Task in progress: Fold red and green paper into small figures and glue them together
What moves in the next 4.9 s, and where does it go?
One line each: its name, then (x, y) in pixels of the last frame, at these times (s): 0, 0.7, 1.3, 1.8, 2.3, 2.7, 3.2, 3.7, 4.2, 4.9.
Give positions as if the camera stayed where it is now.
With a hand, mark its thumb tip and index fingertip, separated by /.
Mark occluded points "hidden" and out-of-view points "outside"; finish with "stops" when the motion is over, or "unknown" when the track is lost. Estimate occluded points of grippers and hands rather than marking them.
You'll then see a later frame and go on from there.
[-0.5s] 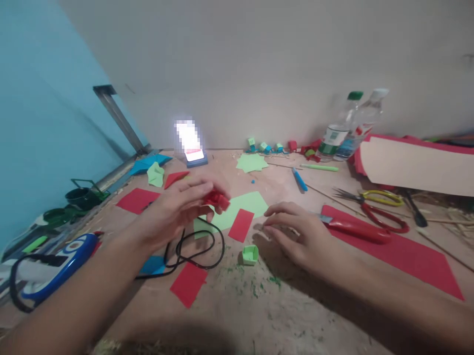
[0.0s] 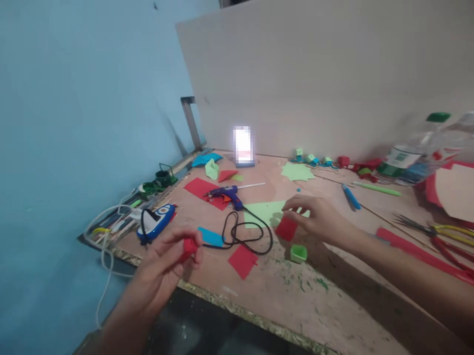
red folded paper box figure: (189, 248) (189, 246) (203, 242) (202, 243) (202, 243) (203, 243) (205, 244) (221, 241) (276, 232) (287, 242)
blue hot glue gun: (227, 194) (227, 177) (256, 200) (254, 203) (252, 203) (254, 203) (249, 169) (248, 179) (247, 186) (247, 186)
left hand: (192, 242)/(195, 234) (190, 239)/(195, 240) (208, 234)/(211, 235) (205, 234)/(209, 235) (206, 235)/(210, 235) (207, 235)/(210, 235) (209, 237)/(212, 241) (231, 241)/(226, 237) (298, 242)/(286, 238) (298, 246)/(301, 253)
right hand: (285, 210)/(281, 215) (225, 188)/(234, 191) (250, 214)/(262, 218) (253, 217)/(268, 225) (251, 218)/(268, 227) (253, 217)/(268, 225) (241, 183)/(253, 187) unknown

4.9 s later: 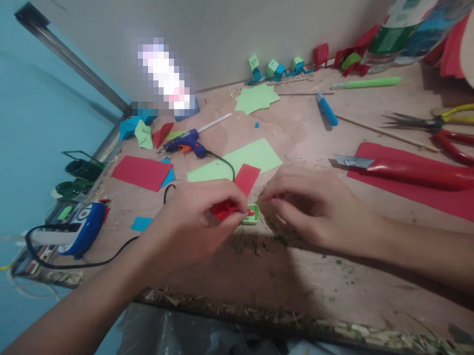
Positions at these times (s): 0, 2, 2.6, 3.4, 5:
red folded paper box figure: (224, 210) hidden (233, 211) (245, 216) (242, 210)
left hand: (241, 209)/(244, 218) (242, 208)/(249, 218) (242, 208)/(249, 214) (240, 205)/(251, 217) (241, 203)/(252, 211)
right hand: (274, 202)/(264, 212) (259, 211)/(256, 216) (257, 214)/(258, 218) stops

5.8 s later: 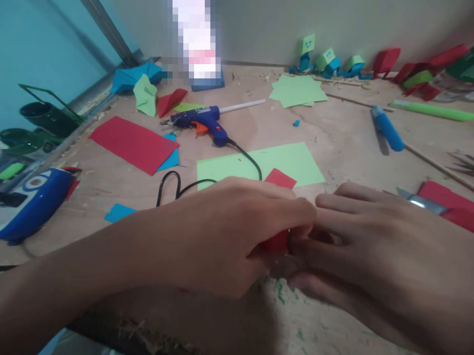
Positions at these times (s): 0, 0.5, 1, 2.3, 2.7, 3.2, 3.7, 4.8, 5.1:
red folded paper box figure: (276, 243) (261, 235) (265, 233) (271, 234) (282, 244) (271, 213) (259, 201) (279, 230) (282, 232)
small green paper box: (283, 250) (278, 249) hidden (279, 244) (276, 240) (272, 235) (279, 226) (284, 235) (287, 236)
left hand: (273, 238)/(282, 249) (269, 246)/(265, 248) (265, 248)/(283, 249) (274, 257)/(280, 235) (291, 257)/(299, 249) (266, 233)/(286, 206) (262, 222)/(276, 193) (288, 247)/(291, 232) (289, 253)/(310, 230)
right hand: (290, 262)/(306, 266) (282, 268)/(294, 266) (293, 258)/(297, 268) (274, 253)/(272, 243) (279, 248)/(278, 245) (280, 244)/(280, 242) (284, 238)/(304, 250) (277, 245)/(282, 239) (275, 252)/(281, 235)

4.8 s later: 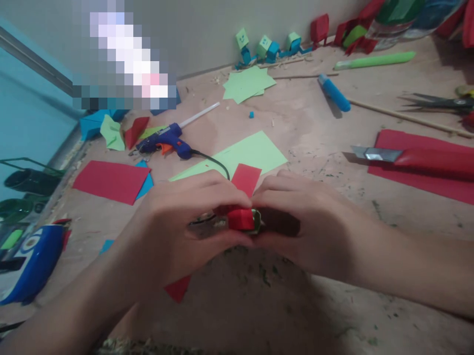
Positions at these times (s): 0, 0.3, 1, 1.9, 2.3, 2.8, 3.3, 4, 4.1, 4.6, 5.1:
red folded paper box figure: (240, 219) (240, 220) (230, 217) (211, 222) (191, 228) (123, 200) hidden hidden hidden hidden hidden
small green paper box: (256, 222) (259, 222) (252, 223) (238, 231) (263, 219) (271, 212) (270, 214) (267, 244) (267, 239) (266, 249) (263, 241)
thin red paper strip: hidden hidden hidden hidden (242, 219) (225, 225) (243, 224) (260, 222) (260, 220) (258, 220) (235, 189)
left hand: (253, 232)/(249, 218) (251, 238)/(261, 211) (240, 237)/(251, 202) (213, 236)/(215, 223) (190, 225)/(209, 240) (138, 192)/(142, 221) unknown
right hand: (252, 233)/(256, 226) (251, 240)/(253, 223) (250, 243)/(244, 217) (245, 240)/(227, 228) (260, 230)/(251, 217) (261, 223)/(256, 211) (264, 226)/(247, 198) (246, 235)/(254, 238) (243, 229)/(253, 238) (237, 239)/(253, 249) (240, 231)/(243, 237)

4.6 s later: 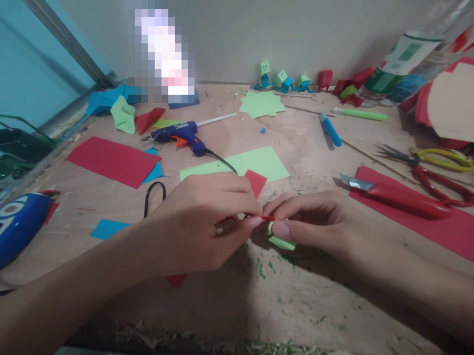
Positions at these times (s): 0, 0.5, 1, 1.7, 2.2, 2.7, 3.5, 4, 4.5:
red folded paper box figure: hidden hidden (242, 205) hidden hidden hidden hidden (194, 225) (194, 225)
small green paper box: (281, 237) (278, 231) (278, 221) (260, 234) (265, 229) (272, 243) (278, 218) (279, 201) (283, 207)
thin red paper strip: (267, 218) (243, 191) (230, 186) (214, 180) stops
left hand: (257, 214)/(253, 230) (235, 191)/(229, 201) (265, 207)/(263, 213) (251, 213)/(252, 224) (253, 207)/(261, 221) (266, 215)/(275, 232) (276, 229)/(272, 230) (228, 167)/(224, 176) (218, 181)/(203, 186)
right hand: (260, 226)/(266, 238) (261, 221)/(259, 228) (274, 233)/(268, 189) (263, 246)/(246, 195) (267, 233)/(262, 216) (279, 241)/(267, 227) (289, 235)/(291, 205) (287, 210)/(275, 198) (296, 214)/(281, 196)

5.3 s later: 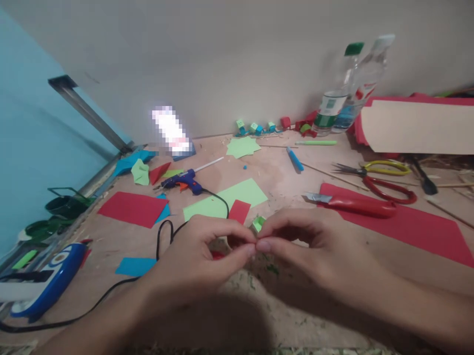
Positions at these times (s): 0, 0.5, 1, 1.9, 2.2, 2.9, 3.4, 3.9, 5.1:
red folded paper box figure: (217, 255) (217, 255) (217, 255) (236, 234) (244, 242) (244, 241) (244, 236) (248, 242) (257, 240)
thin red paper strip: (230, 229) (256, 247) (254, 238) (268, 238) (267, 242) (272, 248) (266, 250) (279, 247) (277, 234)
left hand: (252, 243)/(259, 254) (246, 246)/(249, 262) (251, 240)/(255, 228) (253, 265)/(226, 228) (261, 273)/(235, 236) (264, 267)/(235, 235) (264, 268)/(237, 234) (269, 273)/(240, 239) (261, 241)/(256, 227)
right hand: (256, 239)/(257, 248) (283, 195)/(284, 214) (259, 232)/(262, 242) (263, 241)/(262, 236) (267, 240)/(265, 241) (282, 249)/(278, 258) (270, 251)/(250, 256) (271, 245)/(259, 256) (277, 233)/(270, 237)

